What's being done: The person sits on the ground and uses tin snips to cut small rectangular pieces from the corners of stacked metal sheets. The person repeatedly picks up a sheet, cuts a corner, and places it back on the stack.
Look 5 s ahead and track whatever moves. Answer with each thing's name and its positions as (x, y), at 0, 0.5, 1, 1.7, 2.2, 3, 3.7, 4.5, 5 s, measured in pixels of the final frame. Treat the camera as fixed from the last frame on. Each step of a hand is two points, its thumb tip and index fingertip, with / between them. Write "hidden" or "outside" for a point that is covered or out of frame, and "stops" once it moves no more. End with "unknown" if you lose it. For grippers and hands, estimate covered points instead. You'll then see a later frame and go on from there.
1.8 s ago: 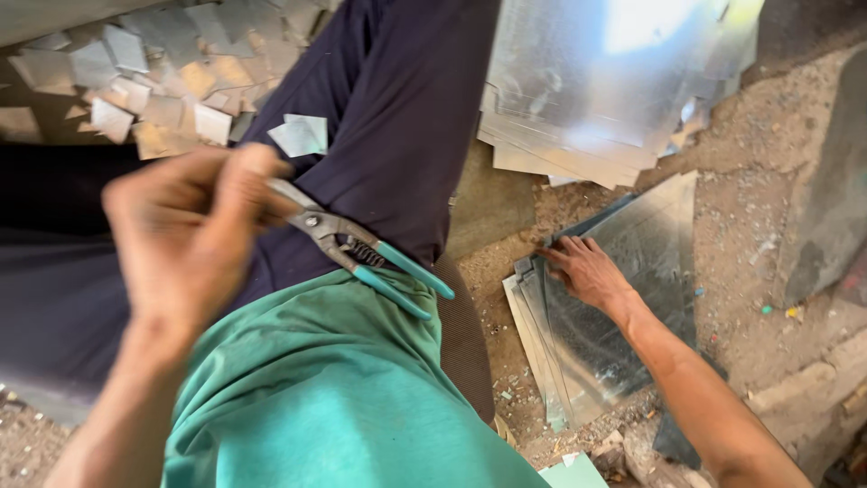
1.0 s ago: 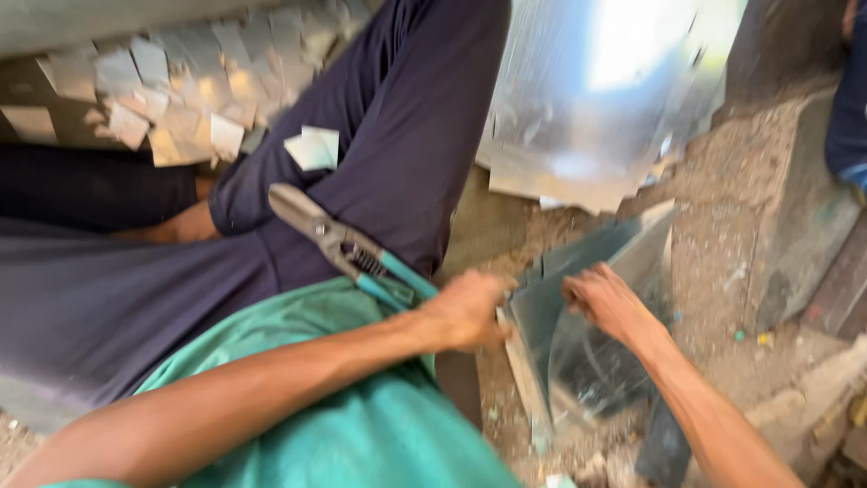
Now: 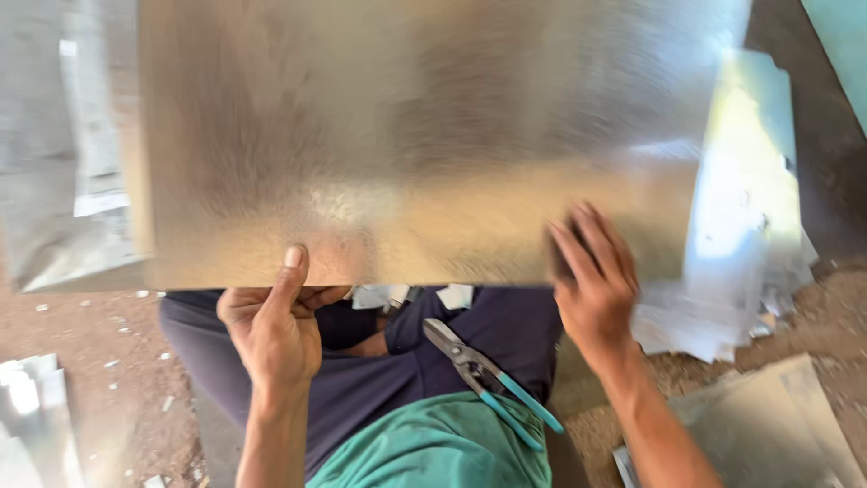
thin metal sheet: (427, 129) (362, 96) hidden hidden hidden (390, 157) hidden hidden hidden
thin metal sheet: hidden hidden (739, 461) (739, 461) (743, 470) (697, 389) (331, 116) hidden hidden
left hand: (297, 262)/(306, 269) (321, 237)/(304, 208) unknown
right hand: (555, 260)/(556, 228) (461, 175)/(467, 138) (643, 439)/(628, 411) (639, 480)/(626, 433) (672, 455)/(663, 414) outside/(654, 454) (432, 243)/(436, 202) (663, 442)/(658, 389) (642, 477)/(631, 443)

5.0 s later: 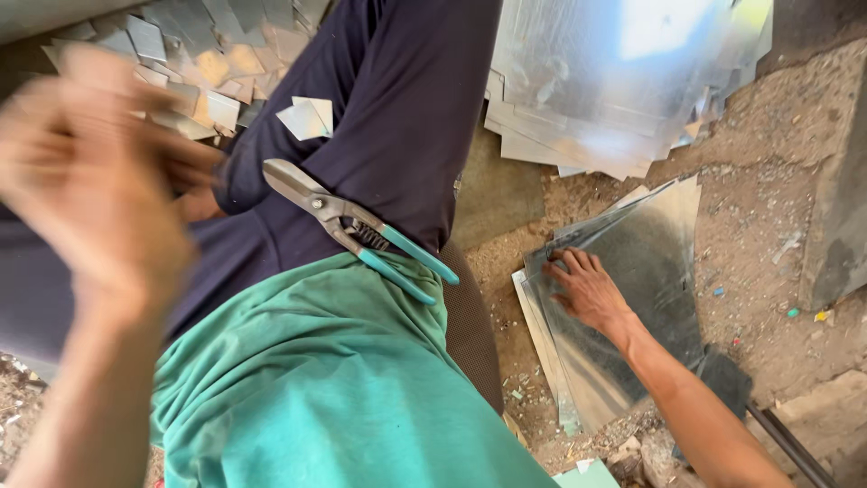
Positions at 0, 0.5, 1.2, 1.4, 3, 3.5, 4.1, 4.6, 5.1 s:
thin metal sheet: (630, 291) (623, 312) (632, 129) outside hidden hidden outside hidden hidden
thin metal sheet: hidden hidden hidden hidden (609, 286) (593, 304) (640, 60) outside outside
left hand: (102, 101)/(133, 105) (534, 287)/(527, 279) (579, 211)/(603, 171) (163, 177)/(172, 151) outside/(3, 134) (517, 294)/(509, 235) (526, 181)/(515, 179) outside outside
right hand: (553, 294)/(545, 268) (568, 292)/(565, 273) (498, 324)/(550, 284) (521, 210)/(532, 176) (553, 268)/(537, 238) (596, 248)/(583, 239) (550, 261)/(601, 232) outside (536, 70)/(527, 42)

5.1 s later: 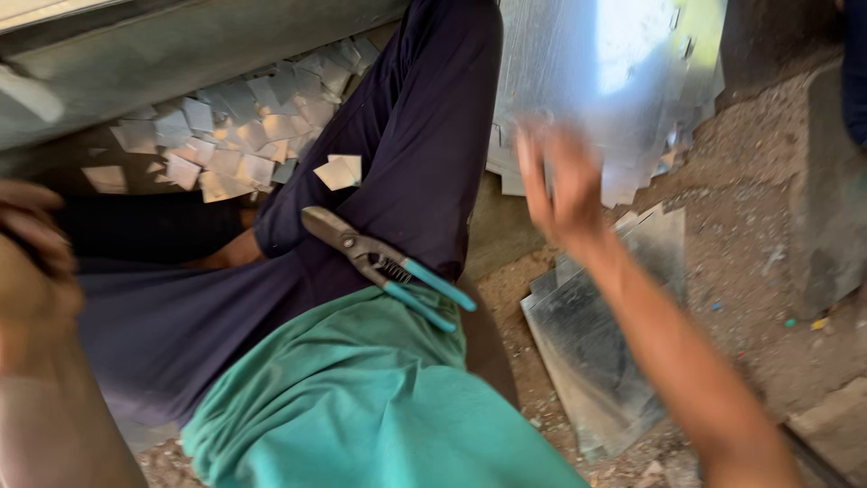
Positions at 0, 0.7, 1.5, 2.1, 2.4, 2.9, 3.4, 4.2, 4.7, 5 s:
thin metal sheet: (610, 332) (610, 332) (606, 310) (608, 312) (606, 311) (603, 105) outside hidden hidden hidden
thin metal sheet: hidden hidden hidden hidden hidden hidden hidden (615, 305) (616, 341) (617, 260)
left hand: (5, 133)/(85, 183) (171, 137)/(197, 179) (293, 167)/(292, 179) (503, 286)/(490, 290) (555, 315)/(549, 250) (520, 235)/(533, 212) outside (200, 82)/(231, 124) (500, 271)/(494, 266) (585, 268)/(583, 238)
right hand: (528, 133)/(519, 113) (557, 344)/(538, 309) (559, 291)/(554, 258) (562, 290)/(557, 266) (603, 268)/(597, 251) (559, 325)/(594, 299) (222, 9)/outside (546, 319)/(536, 295) (562, 332)/(562, 318) (616, 301)/(655, 273)

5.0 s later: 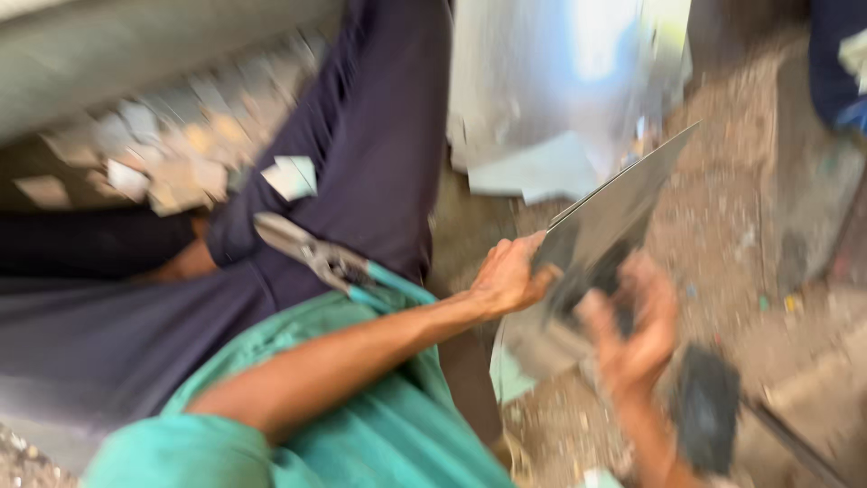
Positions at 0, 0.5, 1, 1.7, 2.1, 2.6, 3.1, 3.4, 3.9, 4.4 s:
tin snips with teal handles: (329, 262) (329, 262) (329, 262) (329, 262) (329, 262) (370, 255) (336, 271) (362, 320) (300, 220) (459, 145)
thin metal sheet: (596, 258) (474, 59) outside outside outside outside outside outside outside outside
left hand: (559, 272)/(558, 239) (327, 253)/(350, 221) outside outside (199, 240)/(196, 212) outside (248, 269)/(298, 297) (259, 328)/(320, 355) (30, 239)/(121, 246) outside/(31, 227)
right hand: (592, 308)/(634, 274) (530, 280)/(561, 242) (177, 102)/(178, 45) outside (280, 191)/(262, 158) (363, 290)/(404, 282) (392, 363)/(406, 369) (366, 297)/(352, 288) (341, 323)/(311, 325) (384, 252)/(365, 225)

